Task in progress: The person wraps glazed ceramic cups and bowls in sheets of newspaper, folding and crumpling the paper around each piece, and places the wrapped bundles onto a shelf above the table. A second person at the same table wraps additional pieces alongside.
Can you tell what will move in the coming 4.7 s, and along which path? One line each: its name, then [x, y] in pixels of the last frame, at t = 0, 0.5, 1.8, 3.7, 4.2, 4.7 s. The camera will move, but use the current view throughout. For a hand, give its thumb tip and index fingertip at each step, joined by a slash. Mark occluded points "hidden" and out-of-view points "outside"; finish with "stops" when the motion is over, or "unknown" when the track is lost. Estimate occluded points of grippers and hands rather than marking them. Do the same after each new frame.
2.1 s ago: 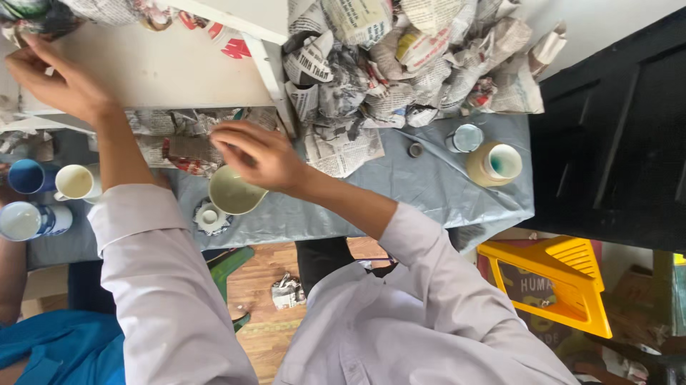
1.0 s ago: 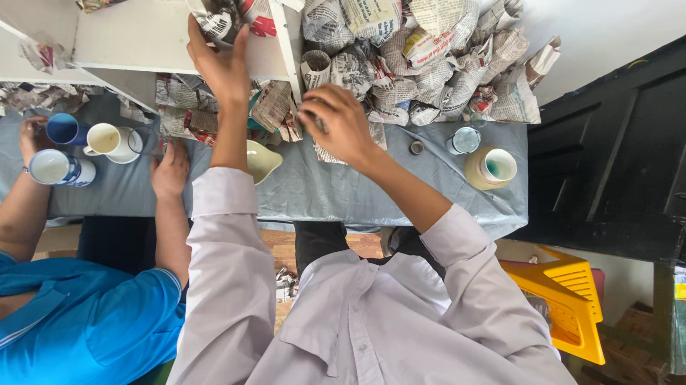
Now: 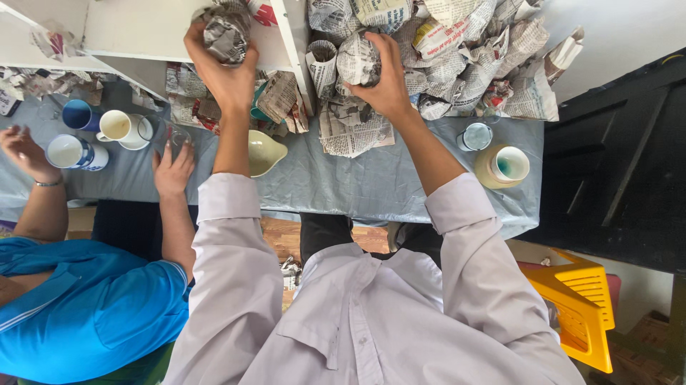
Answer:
newspaper bundle with bold black headline: [225, 37] [118, 32] [116, 0] hidden hidden hidden
newspaper bundle with dark photo print: [359, 61] [379, 51] [172, 8] stops
grey fine-print newspaper bundle: hidden [352, 76] [352, 76] [222, 8] [226, 14] [226, 14]
left hand: [250, 45]/[204, 21] [140, 19]/[89, 15] [127, 18]/outside unknown
right hand: [346, 84]/[368, 34] [373, 81]/[402, 33] [209, 90]/[204, 81] [227, 43]/[214, 16] [273, 116]/[276, 107] [389, 69]/[397, 49]

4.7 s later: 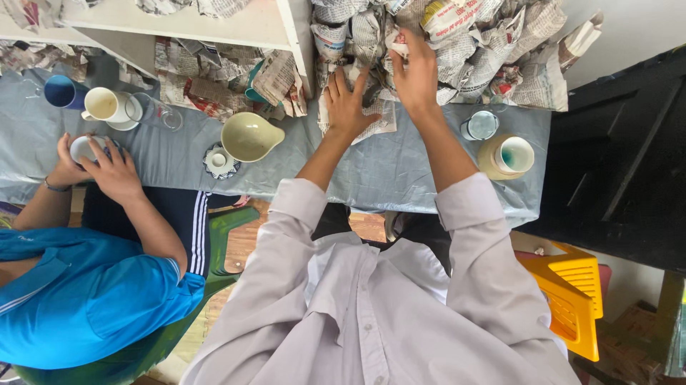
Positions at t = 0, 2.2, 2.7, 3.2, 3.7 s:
flat cream newspaper bundle with blue print: hidden outside [371, 77] hidden hidden
left hand: [381, 114]/[364, 59] outside [305, 129]/[300, 112] outside unknown
right hand: [393, 52]/[402, 30] outside [379, 95]/[381, 85] [329, 158]/[319, 143] [418, 72]/[409, 68]

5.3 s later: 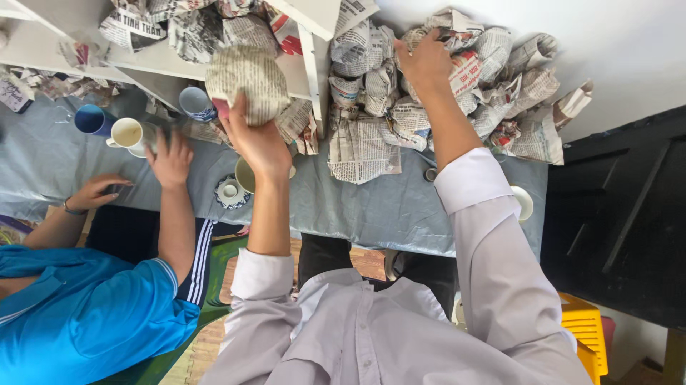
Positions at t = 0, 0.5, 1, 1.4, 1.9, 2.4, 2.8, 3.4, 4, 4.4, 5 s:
small round tan newspaper bundle: [412, 45] [414, 38] [413, 52] [311, 125] [109, 9] hidden hidden hidden hidden hidden hidden
olive green spouted bowl: [247, 175] [247, 175] [247, 175] [247, 175] [247, 175] [247, 175] [247, 175] [368, 237] [470, 229] stops
tall blue cup: [93, 120] [93, 120] [93, 120] [93, 120] [93, 120] [93, 120] [93, 120] [93, 120] [93, 120] [93, 120] [276, 160]
right hand: [393, 37]/[441, 22] [416, 25]/[435, 17] [437, 55]/[433, 31] [349, 121]/[336, 100] [385, 206]/[368, 196] [373, 241]/[365, 243] [380, 242]/[375, 241] [374, 250]/[367, 248] [462, 236]/[463, 233] [418, 257]/[417, 251] [392, 266]/[394, 258]

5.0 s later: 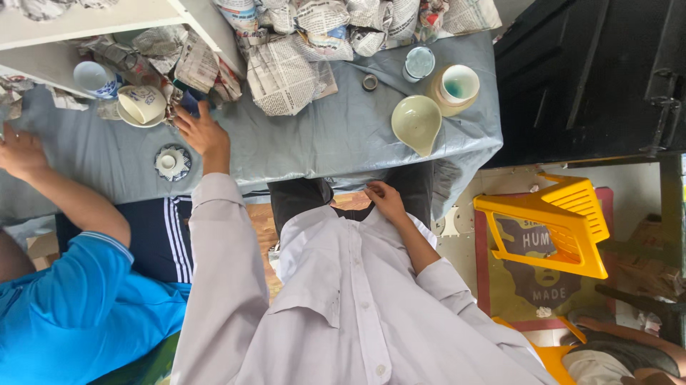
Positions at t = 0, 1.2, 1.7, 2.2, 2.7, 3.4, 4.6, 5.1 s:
tall blue cup: [190, 103] [475, 139] [468, 127] [491, 105] [482, 33] [453, 43] stops
pale green cup: [219, 115] [219, 115] [219, 115] [219, 115] [219, 115] [219, 115] [288, 153] [423, 121]
left hand: [212, 121]/[200, 93] [446, 157]/[437, 146] [450, 145]/[440, 134] [460, 136]/[449, 104] [424, 161]/[383, 107] [424, 157]/[379, 100] [303, 169]/[295, 168] [356, 166]/[348, 146]
right hand: [361, 186]/[364, 179] [428, 158]/[463, 137] [430, 139]/[458, 121] [450, 112]/[486, 94] [447, 43]/[490, 6] [429, 53]/[467, 15] [331, 150]/[333, 137] [435, 127]/[432, 128]

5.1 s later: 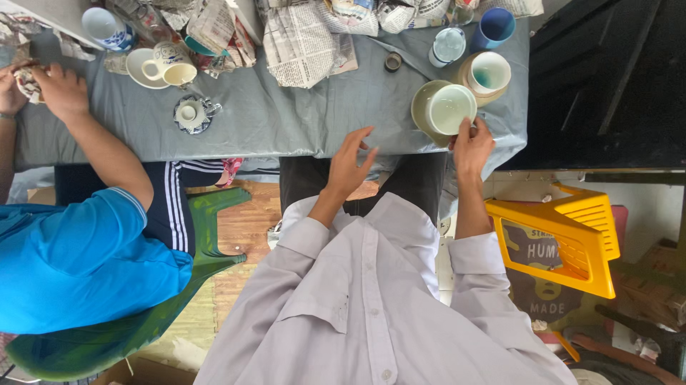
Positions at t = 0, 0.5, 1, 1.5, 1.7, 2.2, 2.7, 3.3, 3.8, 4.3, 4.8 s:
small blue-and-white ceramic lid: [192, 113] [192, 113] [204, 108] [273, 123] [283, 127] [306, 136] [319, 127] [324, 110] [340, 97] [361, 91] [361, 91]
small clear stemmed glass: [210, 106] [209, 102] [208, 99] [279, 109] [294, 105] [393, 72] [423, 72] stops
newspaper sheet with portrait and red stripe: [212, 25] [212, 25] [212, 25] [212, 25] [212, 25] [212, 25] [212, 25] [212, 25] [213, 42] [349, 138] [354, 149]
left hand: [373, 151]/[367, 128] [239, 102]/[191, 77] [231, 91]/[190, 82] [300, 114]/[271, 110] [318, 127]/[286, 113] [317, 159]/[314, 134] [308, 109]/[305, 107] [235, 50]/[227, 45] [209, 59]/[195, 62] [340, 164]/[336, 158] [331, 156]/[331, 154]
right hand: [462, 118]/[458, 120] [458, 107]/[464, 112] [467, 108]/[482, 104] [309, 115]/[316, 106] [283, 111]/[296, 103] [378, 79]/[395, 56] [412, 79]/[425, 51] [330, 134]/[332, 113] [338, 117]/[348, 100] [341, 145]/[353, 129] [365, 152]/[365, 141]

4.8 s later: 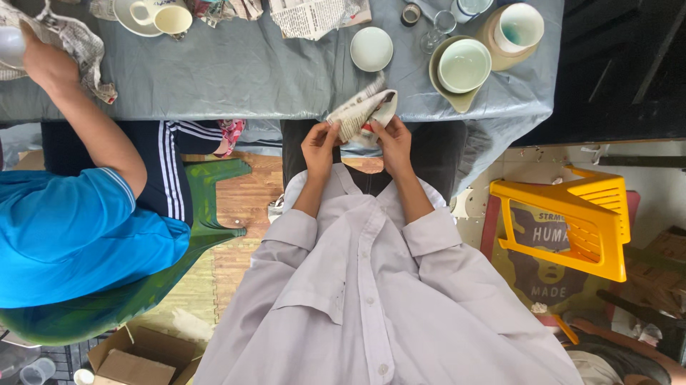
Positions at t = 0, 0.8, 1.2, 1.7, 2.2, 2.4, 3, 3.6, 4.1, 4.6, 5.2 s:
newspaper sheet with portrait and red stripe: [362, 113] [347, 123] [360, 115] [332, 105] [309, 95] [302, 94] [293, 83] [300, 96] stops
newspaper sheet with colourful red photos: [238, 9] [238, 9] [238, 9] [238, 9] [238, 9] [238, 9] [238, 9] [235, 48] [302, 92] [328, 89] [361, 90]
left hand: [336, 121]/[337, 119] [304, 121]/[314, 109] [342, 143]/[338, 130] [334, 142]/[321, 113] [328, 139]/[306, 107] [322, 134]/[302, 105] [288, 52]/[268, 18] [232, 62]/[211, 45] [317, 119]/[292, 85] [287, 94]/[258, 74] [333, 82]/[304, 36]
right hand: [373, 118]/[374, 107] [370, 120]/[369, 112] [385, 112]/[376, 107] [423, 75]/[445, 55] [418, 66]/[448, 34] [427, 60]/[456, 23] [319, 136]/[311, 102] [309, 133]/[309, 100] [328, 115]/[335, 98] [378, 127]/[380, 112] [386, 150]/[389, 148]

